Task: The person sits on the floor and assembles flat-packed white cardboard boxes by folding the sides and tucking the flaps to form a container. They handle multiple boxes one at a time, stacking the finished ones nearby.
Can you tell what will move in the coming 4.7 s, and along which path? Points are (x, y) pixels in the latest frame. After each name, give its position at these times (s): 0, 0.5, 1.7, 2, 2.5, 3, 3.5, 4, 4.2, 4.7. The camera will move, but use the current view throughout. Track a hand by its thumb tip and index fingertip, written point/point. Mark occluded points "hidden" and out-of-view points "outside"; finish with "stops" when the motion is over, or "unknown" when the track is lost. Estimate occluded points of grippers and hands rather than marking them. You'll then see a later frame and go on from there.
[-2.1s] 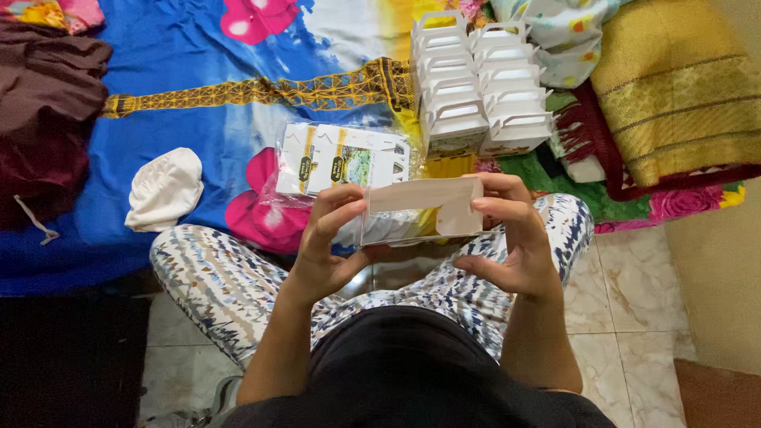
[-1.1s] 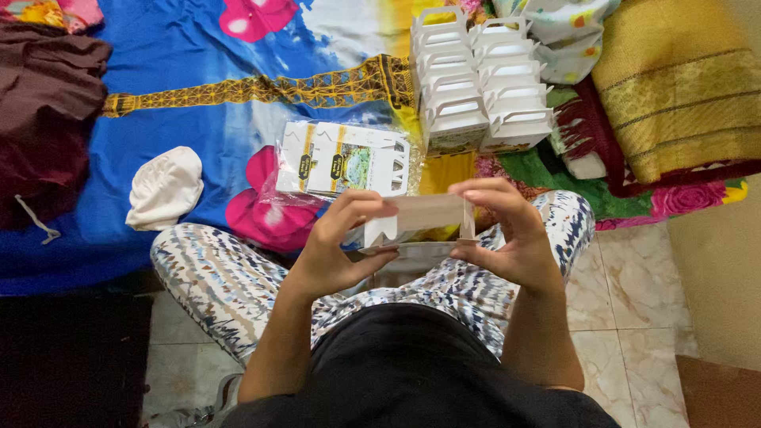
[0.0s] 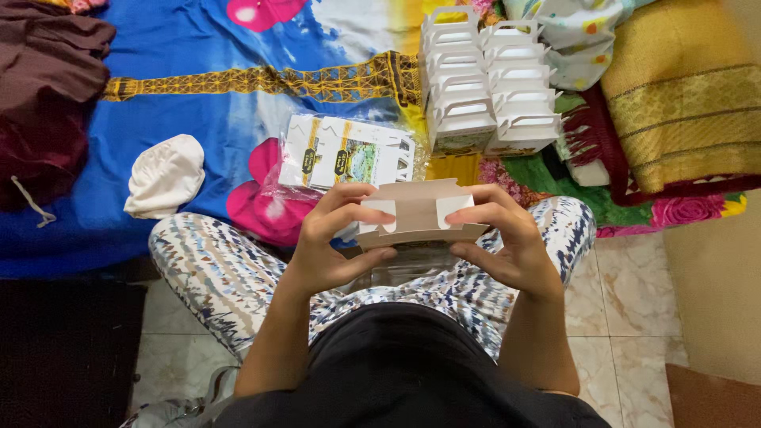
left hand: (390, 255)/(386, 220) (398, 226)/(349, 179) (376, 207)/(364, 166) (382, 225)/(376, 188) (394, 225)/(388, 199) (390, 216)/(381, 201) (394, 208)/(386, 188) (376, 193)/(375, 195) (377, 189)/(374, 197) (397, 207)/(386, 187)
right hand: (449, 250)/(452, 218) (454, 208)/(498, 147) (456, 211)/(458, 196) (460, 218)/(459, 207) (451, 224)/(452, 208) (452, 216)/(457, 201) (451, 203)/(452, 188) (441, 203)/(454, 184) (436, 199)/(446, 185) (450, 198)/(451, 190)

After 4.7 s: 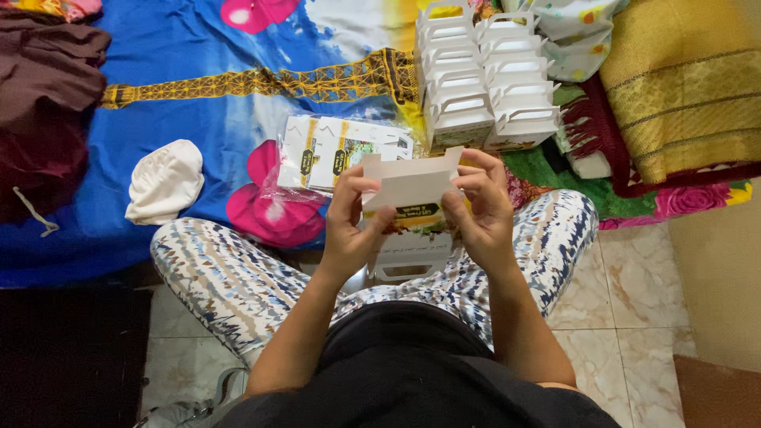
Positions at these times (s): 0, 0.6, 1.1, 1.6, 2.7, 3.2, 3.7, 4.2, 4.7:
left hand: (393, 206)/(382, 187) (400, 228)/(375, 196) (381, 193)/(370, 199) (389, 202)/(382, 184) (394, 200)/(386, 191) (396, 205)/(388, 192) (390, 211)/(379, 195) (395, 198)/(344, 189) (424, 217)/(384, 184)
right hand: (446, 196)/(447, 188) (445, 218)/(454, 212) (432, 201)/(440, 189) (439, 199)/(441, 181) (432, 198)/(430, 187) (433, 200)/(434, 189) (441, 204)/(445, 191) (423, 197)/(455, 155) (434, 185)/(440, 164)

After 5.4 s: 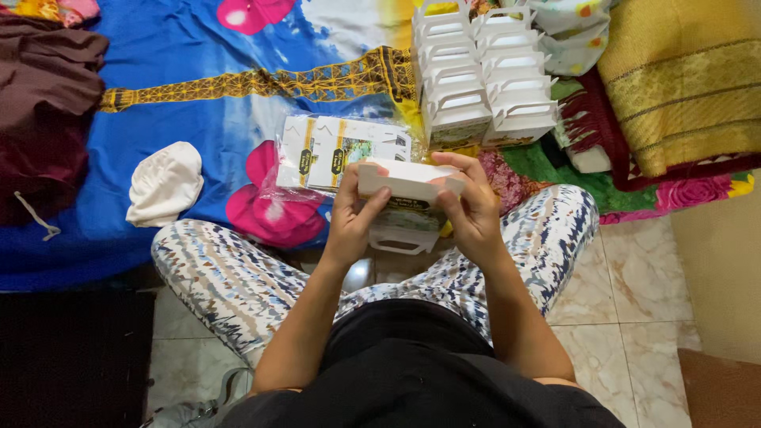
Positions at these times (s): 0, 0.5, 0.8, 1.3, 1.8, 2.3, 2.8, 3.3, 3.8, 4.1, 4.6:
left hand: (386, 193)/(382, 176) (368, 175)/(366, 172) (397, 198)/(385, 177) (390, 196)/(377, 176) (389, 200)/(375, 176) (400, 215)/(386, 187) (399, 227)/(401, 203) (403, 223)/(415, 207) (399, 219)/(416, 205) (397, 216)/(408, 198) (396, 224)/(410, 207)
right hand: (441, 191)/(430, 182) (411, 209)/(419, 184) (422, 200)/(428, 178) (428, 196)/(429, 181) (429, 196)/(430, 181) (430, 202)/(439, 172) (454, 179)/(464, 171) (457, 177)/(466, 179) (453, 176)/(462, 178) (452, 173)/(455, 167) (445, 177)/(439, 168)

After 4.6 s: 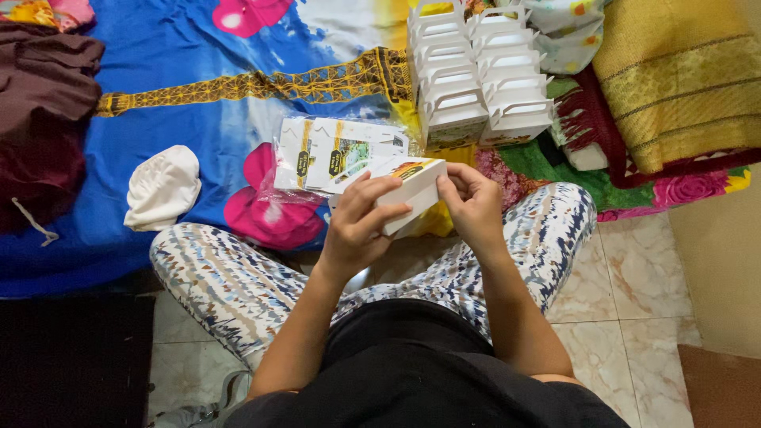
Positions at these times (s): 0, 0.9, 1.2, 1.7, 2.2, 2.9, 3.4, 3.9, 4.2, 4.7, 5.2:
left hand: (392, 224)/(405, 207) (385, 218)/(366, 201) (387, 222)/(369, 203) (361, 179)/(351, 153) (352, 184)/(344, 164) (344, 189)/(340, 169) (350, 189)/(351, 172) (386, 206)/(356, 171) (390, 205)/(375, 183) (388, 209)/(373, 174) (310, 164)/(335, 148)
right hand: (441, 177)/(435, 167) (414, 210)/(435, 182) (409, 220)/(418, 191) (411, 215)/(413, 189) (408, 223)/(401, 202) (406, 224)/(404, 206) (403, 225)/(426, 199) (418, 209)/(445, 173) (430, 204)/(433, 185) (431, 195)/(437, 168) (434, 190)/(450, 141)

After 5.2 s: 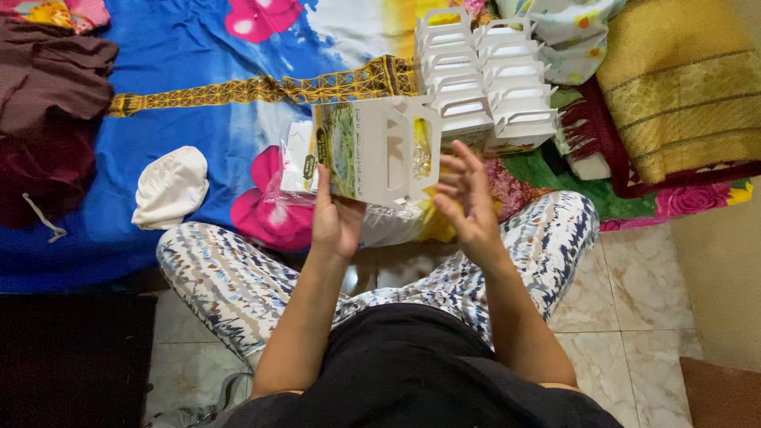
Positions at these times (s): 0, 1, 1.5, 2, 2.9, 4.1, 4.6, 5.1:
left hand: (319, 168)/(344, 153) (405, 229)/(375, 184) (398, 239)/(345, 216) (397, 237)/(351, 217) (405, 239)/(382, 208) (386, 208)/(366, 175) (389, 207)/(377, 176) (389, 206)/(378, 180)
right hand: (440, 195)/(457, 149) (473, 193)/(466, 186) (449, 228)/(479, 200) (448, 229)/(459, 204) (448, 228)/(478, 190) (441, 216)/(452, 191) (433, 222)/(442, 196) (418, 233)/(427, 198)

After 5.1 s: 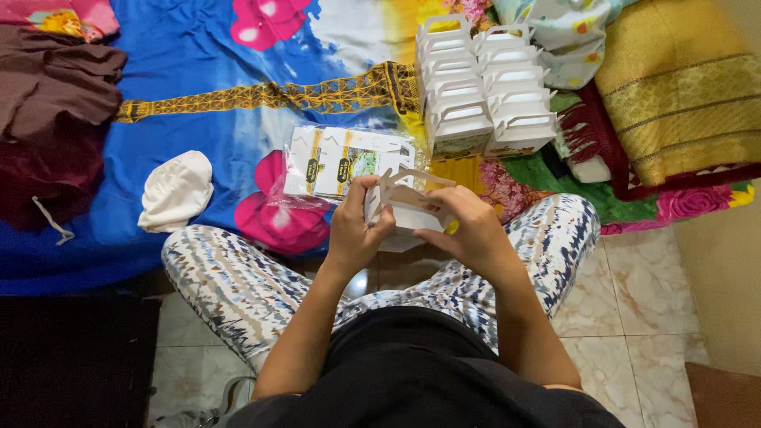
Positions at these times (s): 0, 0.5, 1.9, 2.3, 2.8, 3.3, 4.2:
left hand: (389, 207)/(378, 181) (387, 204)/(380, 184) (390, 200)/(353, 153) (398, 201)/(374, 170) (403, 208)/(388, 182) (399, 206)/(390, 189) (393, 199)/(385, 183)
right hand: (418, 233)/(427, 198) (419, 234)/(420, 209) (444, 209)/(483, 145) (441, 198)/(467, 161) (434, 209)/(443, 195) (432, 217)/(431, 198) (433, 207)/(451, 162)

